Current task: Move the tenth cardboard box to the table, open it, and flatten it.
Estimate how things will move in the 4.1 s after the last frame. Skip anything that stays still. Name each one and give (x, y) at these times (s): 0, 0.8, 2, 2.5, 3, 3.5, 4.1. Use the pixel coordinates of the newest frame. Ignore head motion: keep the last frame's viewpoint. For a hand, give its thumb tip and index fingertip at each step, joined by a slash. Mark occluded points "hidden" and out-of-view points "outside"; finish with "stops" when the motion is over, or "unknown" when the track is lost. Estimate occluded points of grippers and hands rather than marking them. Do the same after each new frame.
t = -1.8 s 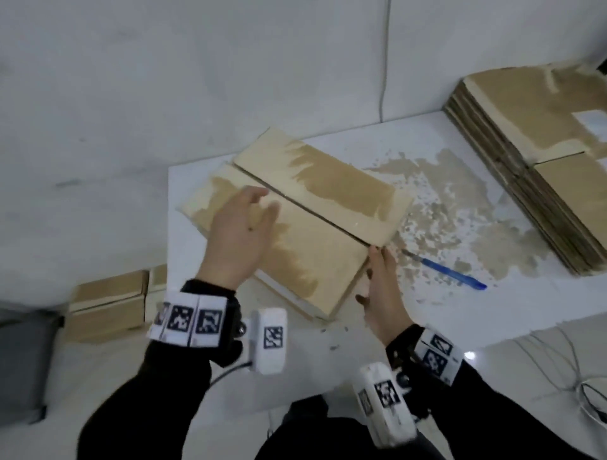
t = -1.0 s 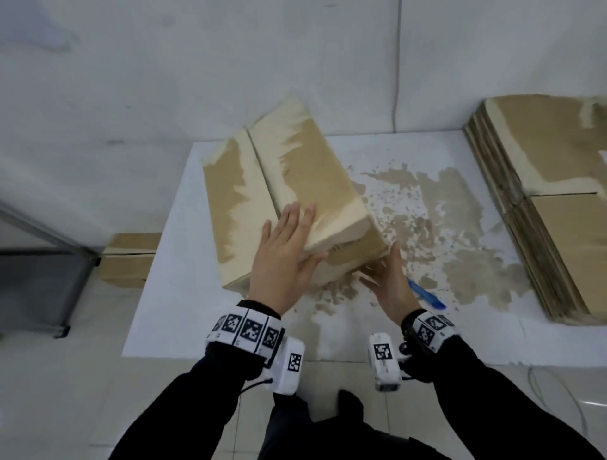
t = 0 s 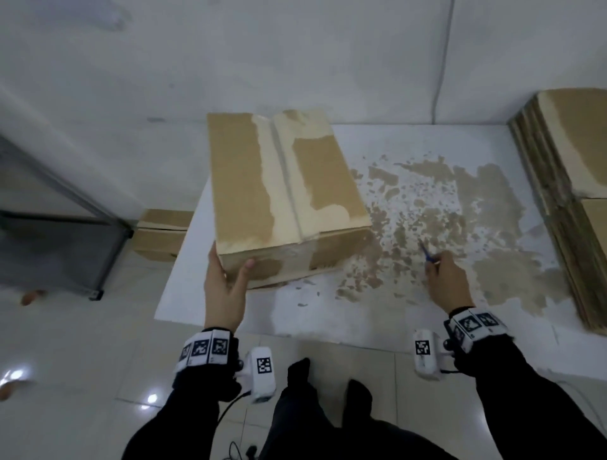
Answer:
cardboard box with white labels: (285, 194) (268, 191) (262, 188) (268, 188) stops
blue utility knife: (428, 253) (286, 140) (283, 143) (291, 157) (295, 155) (291, 153) (288, 152)
left hand: (253, 257)/(225, 238) (273, 210)/(266, 177) (268, 201)/(263, 174) (276, 200)/(263, 175) stops
right hand: (428, 262)/(430, 265) (286, 140)/(286, 141) (277, 137)/(280, 141) (289, 156)/(286, 157) (289, 157)/(288, 154) (281, 151)/(287, 150) (282, 151)/(283, 153)

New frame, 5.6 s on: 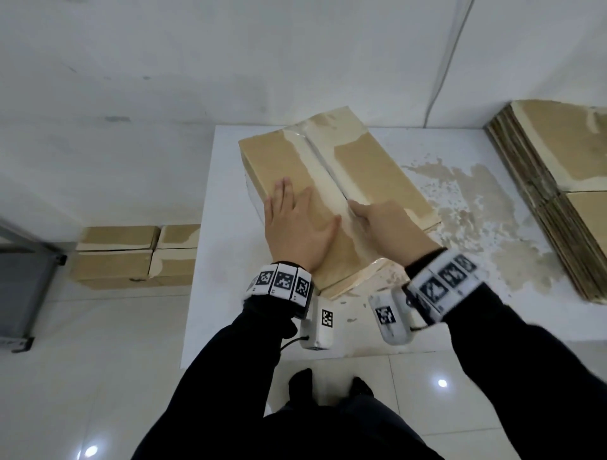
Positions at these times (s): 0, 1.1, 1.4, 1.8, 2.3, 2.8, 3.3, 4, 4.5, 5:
cardboard box with white labels: (334, 197) (345, 203) (347, 205) (345, 203) (355, 197) (361, 204) (365, 201) (380, 231) (386, 235) (403, 242)
blue utility knife: hidden (408, 267) (408, 270) (394, 272) (439, 267) (442, 271) (492, 265) (524, 252) (492, 234) (506, 250)
left hand: (336, 213)/(309, 184) (369, 215)/(359, 214) (368, 214)/(357, 213) (372, 209)/(357, 208) (366, 213)/(357, 233) (380, 208)/(374, 221) (379, 213)/(371, 215) (452, 234)/(416, 215) (451, 268)/(424, 230) (475, 280)/(443, 243)
right hand: (364, 213)/(348, 201) (415, 274)/(398, 249) (411, 278)/(395, 255) (397, 274)/(377, 253) (420, 266)/(401, 251) (427, 267)/(403, 247) (475, 261)/(449, 244) (507, 242)/(495, 248) (489, 233)/(476, 230) (499, 250)/(489, 249)

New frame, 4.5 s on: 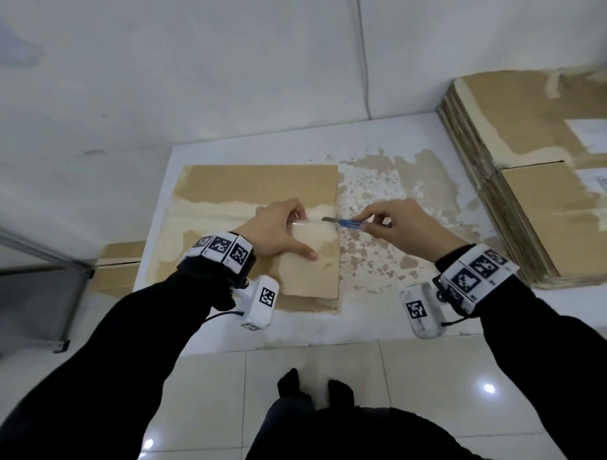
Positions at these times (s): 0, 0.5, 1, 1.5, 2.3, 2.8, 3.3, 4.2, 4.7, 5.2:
cardboard box with white labels: (254, 232) (254, 238) (253, 238) (253, 235) (264, 244) (248, 264) (242, 234) (240, 196) (221, 225) (218, 209)
blue utility knife: (348, 223) (359, 237) (381, 227) (359, 223) (392, 252) (409, 266) stops
left hand: (319, 259)/(304, 224) (323, 269)/(306, 235) (321, 244)/(298, 209) (288, 209)/(284, 216) (235, 225)/(258, 233) (238, 326)/(253, 280) (254, 312)/(234, 292) (149, 198)/(157, 166) (239, 235)/(246, 174) (207, 243)/(220, 179)
right hand: (360, 222)/(352, 220) (369, 238)/(359, 238) (386, 232)/(377, 227) (372, 227)/(365, 223) (328, 239)/(308, 226) (313, 190)/(314, 157) (255, 240)/(278, 231) (317, 262)/(353, 232) (297, 307)/(298, 301) (319, 133)/(302, 133)

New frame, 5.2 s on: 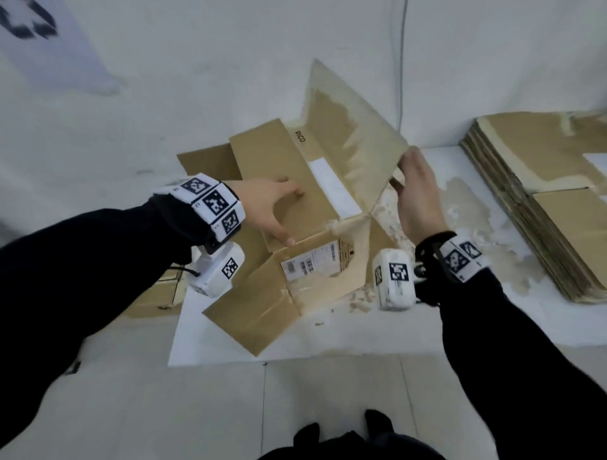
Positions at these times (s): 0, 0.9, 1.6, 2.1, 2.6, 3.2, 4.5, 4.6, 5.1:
cardboard box with white labels: (303, 213) (326, 215) (310, 218) (323, 208) (321, 242) (316, 242) (322, 254) (323, 253) (504, 185)
left hand: (294, 243)/(300, 190) (331, 195)/(300, 157) (328, 233)/(308, 198) (311, 177)/(304, 166) (335, 226)/(333, 199) (297, 254)/(289, 243) (262, 238)/(243, 248) (264, 233)/(243, 241) (418, 159)/(409, 161)
right hand: (403, 150)/(385, 150) (416, 298)/(402, 289) (373, 171)/(371, 178) (391, 253)/(386, 243) (396, 261)/(406, 250) (367, 249)/(378, 235) (389, 231)/(398, 224) (390, 232)/(396, 221) outside

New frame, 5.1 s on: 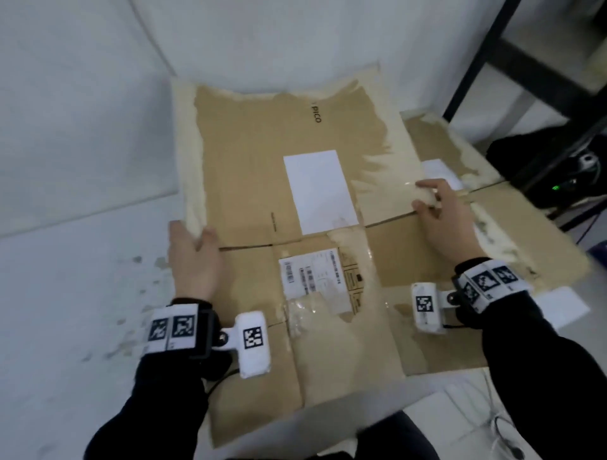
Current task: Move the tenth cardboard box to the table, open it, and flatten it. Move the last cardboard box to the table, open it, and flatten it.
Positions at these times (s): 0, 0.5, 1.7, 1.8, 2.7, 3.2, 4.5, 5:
cardboard box with white labels: (318, 242) (451, 206) hidden hidden hidden hidden hidden hidden
cardboard box with red sticker: hidden hidden hidden hidden (51, 369) (51, 369) (46, 379) outside
left hand: (204, 227)/(197, 228) (367, 204)/(343, 196) outside outside outside outside (1, 384)/(6, 380) outside
right hand: (417, 202)/(418, 186) (495, 177)/(500, 165) outside outside outside outside (88, 365)/(107, 367) outside

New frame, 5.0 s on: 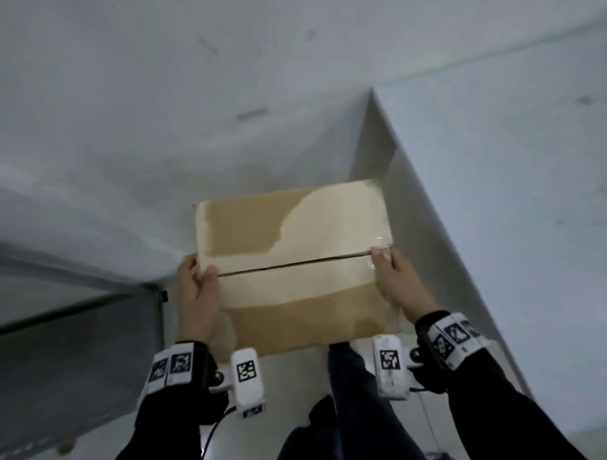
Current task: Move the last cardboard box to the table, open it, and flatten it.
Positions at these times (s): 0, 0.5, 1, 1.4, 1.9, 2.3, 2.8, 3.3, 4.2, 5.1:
cardboard box with red sticker: (297, 266) outside outside outside outside outside outside outside outside outside
left hand: (209, 266)/(201, 255) (440, 142)/(414, 120) outside outside outside outside outside outside outside outside
right hand: (372, 247)/(368, 246) outside outside outside outside outside outside outside outside outside

